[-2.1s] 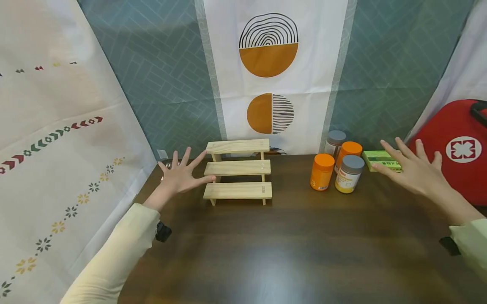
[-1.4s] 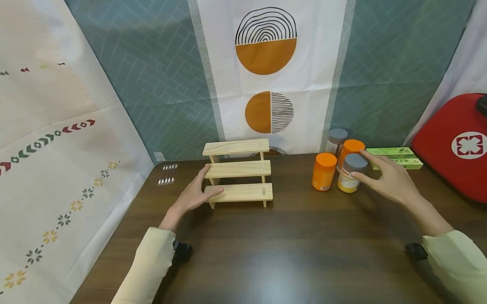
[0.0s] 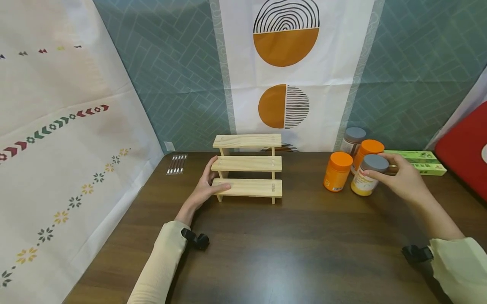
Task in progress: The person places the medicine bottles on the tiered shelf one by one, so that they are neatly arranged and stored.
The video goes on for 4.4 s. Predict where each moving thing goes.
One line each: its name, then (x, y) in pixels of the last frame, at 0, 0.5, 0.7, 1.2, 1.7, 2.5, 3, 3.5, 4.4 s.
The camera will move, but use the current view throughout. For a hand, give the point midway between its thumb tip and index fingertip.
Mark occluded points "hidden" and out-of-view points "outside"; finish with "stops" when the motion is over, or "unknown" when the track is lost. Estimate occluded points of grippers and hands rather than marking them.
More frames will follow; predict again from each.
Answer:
white and yellow bottle with gray cap: (369, 175) (370, 173) (371, 172) (376, 168) (387, 157) (343, 121) (268, 121) (227, 125) (225, 127)
right hand: (370, 163) (373, 161) (374, 160) (379, 156) (393, 144) (345, 106) (265, 106) (221, 112) (219, 111)

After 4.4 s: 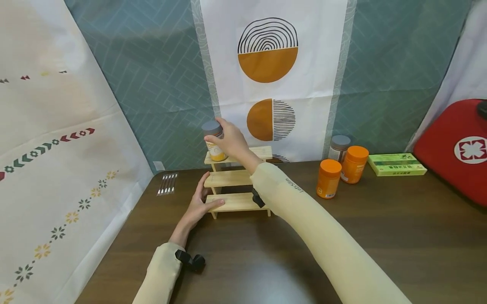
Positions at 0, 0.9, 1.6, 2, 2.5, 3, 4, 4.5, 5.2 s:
right hand: (208, 126) (219, 122) (247, 127) (277, 134) (313, 137) (326, 142) (321, 164) (322, 167) (320, 163)

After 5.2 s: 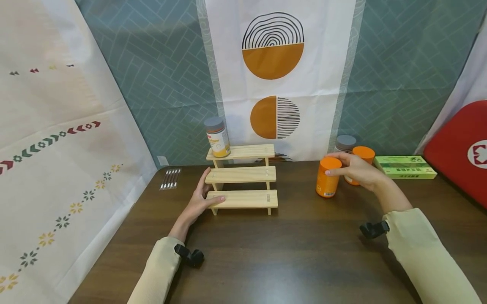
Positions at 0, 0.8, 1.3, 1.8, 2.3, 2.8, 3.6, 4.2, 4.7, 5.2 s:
orange bottle with orange cap: (328, 177) (321, 164) (313, 149) (292, 137) (264, 132) (255, 135) stops
right hand: (323, 163) (321, 149) (313, 134) (289, 122) (259, 117) (247, 119) (247, 120) (256, 121) (276, 130) (305, 140)

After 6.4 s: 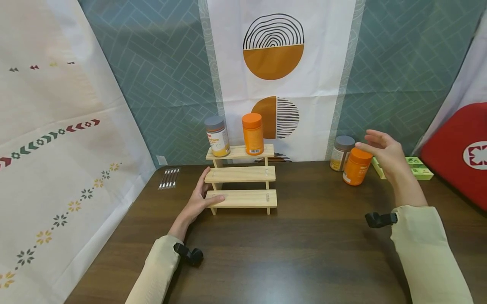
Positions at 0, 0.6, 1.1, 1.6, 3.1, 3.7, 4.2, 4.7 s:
orange bottle with orange cap: (358, 166) (358, 166) (356, 166) (357, 165) (336, 154) (312, 151) (276, 150) (249, 151)
right hand: (360, 134) (358, 144) (357, 149) (358, 148) (337, 137) (312, 135) (277, 134) (247, 135)

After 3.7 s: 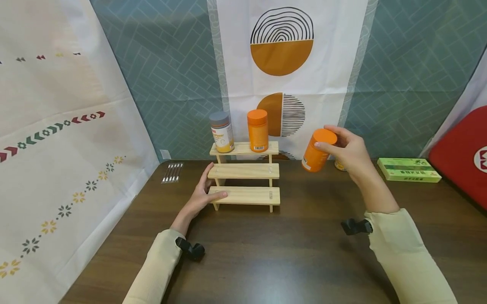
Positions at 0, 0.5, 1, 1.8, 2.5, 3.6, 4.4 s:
orange bottle with orange cap: (319, 150) (283, 148) (256, 148) (227, 156) (223, 156) stops
right hand: (319, 134) (283, 131) (252, 132) (222, 142) (218, 143) (222, 137) (255, 116)

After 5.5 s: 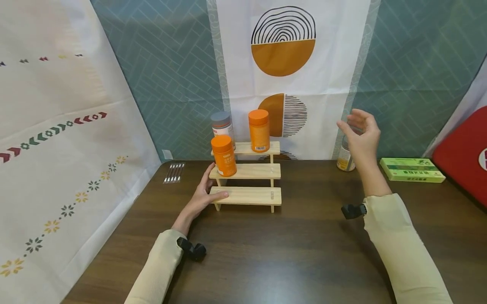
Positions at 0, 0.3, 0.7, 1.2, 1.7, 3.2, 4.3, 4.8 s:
white and yellow bottle with gray cap: (345, 155) (345, 155) (345, 155) (349, 154) (350, 154) (350, 152) (331, 136) (307, 140)
right hand: (344, 114) (358, 118) (361, 126) (356, 136) (353, 141) (349, 140) (332, 122) (306, 127)

